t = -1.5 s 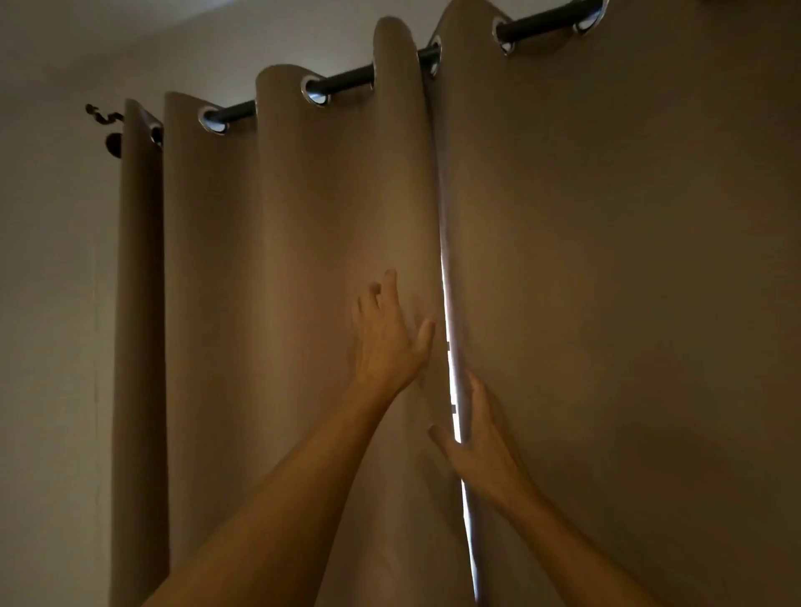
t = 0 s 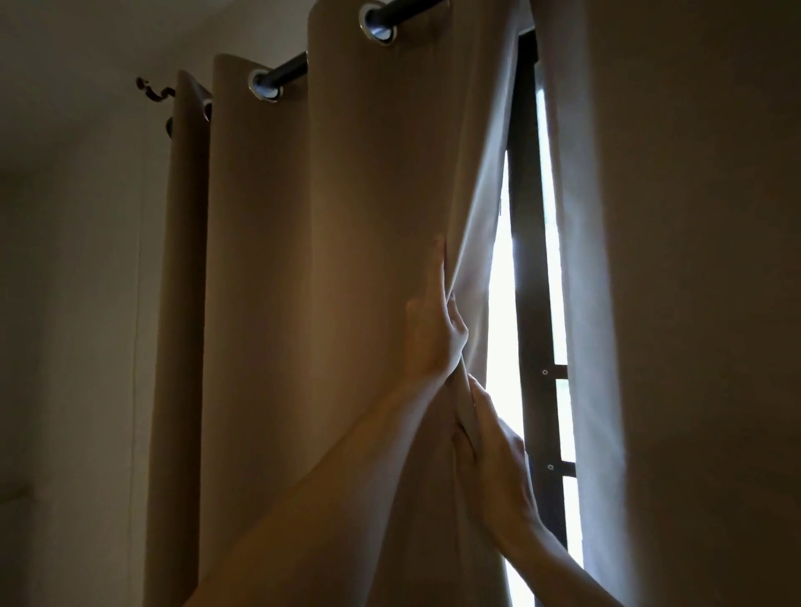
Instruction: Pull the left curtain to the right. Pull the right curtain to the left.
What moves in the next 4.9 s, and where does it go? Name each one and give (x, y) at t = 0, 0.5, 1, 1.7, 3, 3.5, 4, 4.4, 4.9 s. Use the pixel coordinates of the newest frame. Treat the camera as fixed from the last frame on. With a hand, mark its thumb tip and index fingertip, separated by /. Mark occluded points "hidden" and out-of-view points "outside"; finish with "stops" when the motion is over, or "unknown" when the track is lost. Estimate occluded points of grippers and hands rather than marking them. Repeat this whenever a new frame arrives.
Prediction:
tan grommet curtain panel: hidden (285, 323) (273, 303) (227, 298) (186, 322) (220, 320) hidden hidden hidden
tan grommet curtain panel: (688, 307) (688, 307) (688, 307) (688, 307) (688, 307) (688, 307) (688, 307) outside outside

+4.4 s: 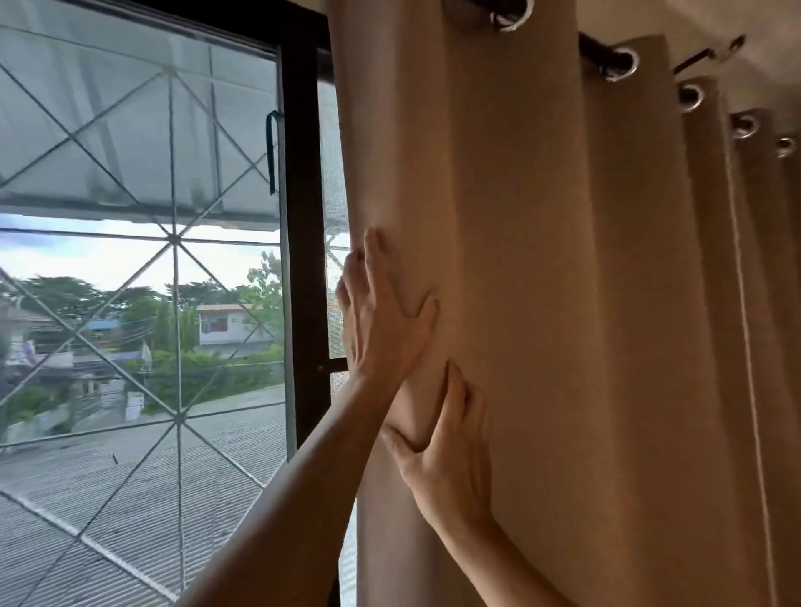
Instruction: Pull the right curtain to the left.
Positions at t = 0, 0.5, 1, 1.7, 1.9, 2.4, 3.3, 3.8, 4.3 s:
tan grommet curtain panel: (551, 313) (502, 315) (568, 308) (678, 298) (686, 296) (677, 283) (731, 266) (723, 254) (726, 266)
left hand: (433, 291)/(367, 226) (435, 288)/(399, 228) (517, 276)/(487, 222) (612, 285)/(601, 229) (628, 286)/(616, 232) (660, 282)/(651, 236) (700, 274)/(692, 237) (704, 269)/(696, 232) (693, 283)/(689, 247)
right hand: (380, 427)/(454, 368) (440, 410)/(461, 370) (529, 391)/(541, 360) (629, 374)/(635, 338) (643, 370)/(647, 336) (674, 358)/(680, 328) (721, 343)/(718, 313) unknown

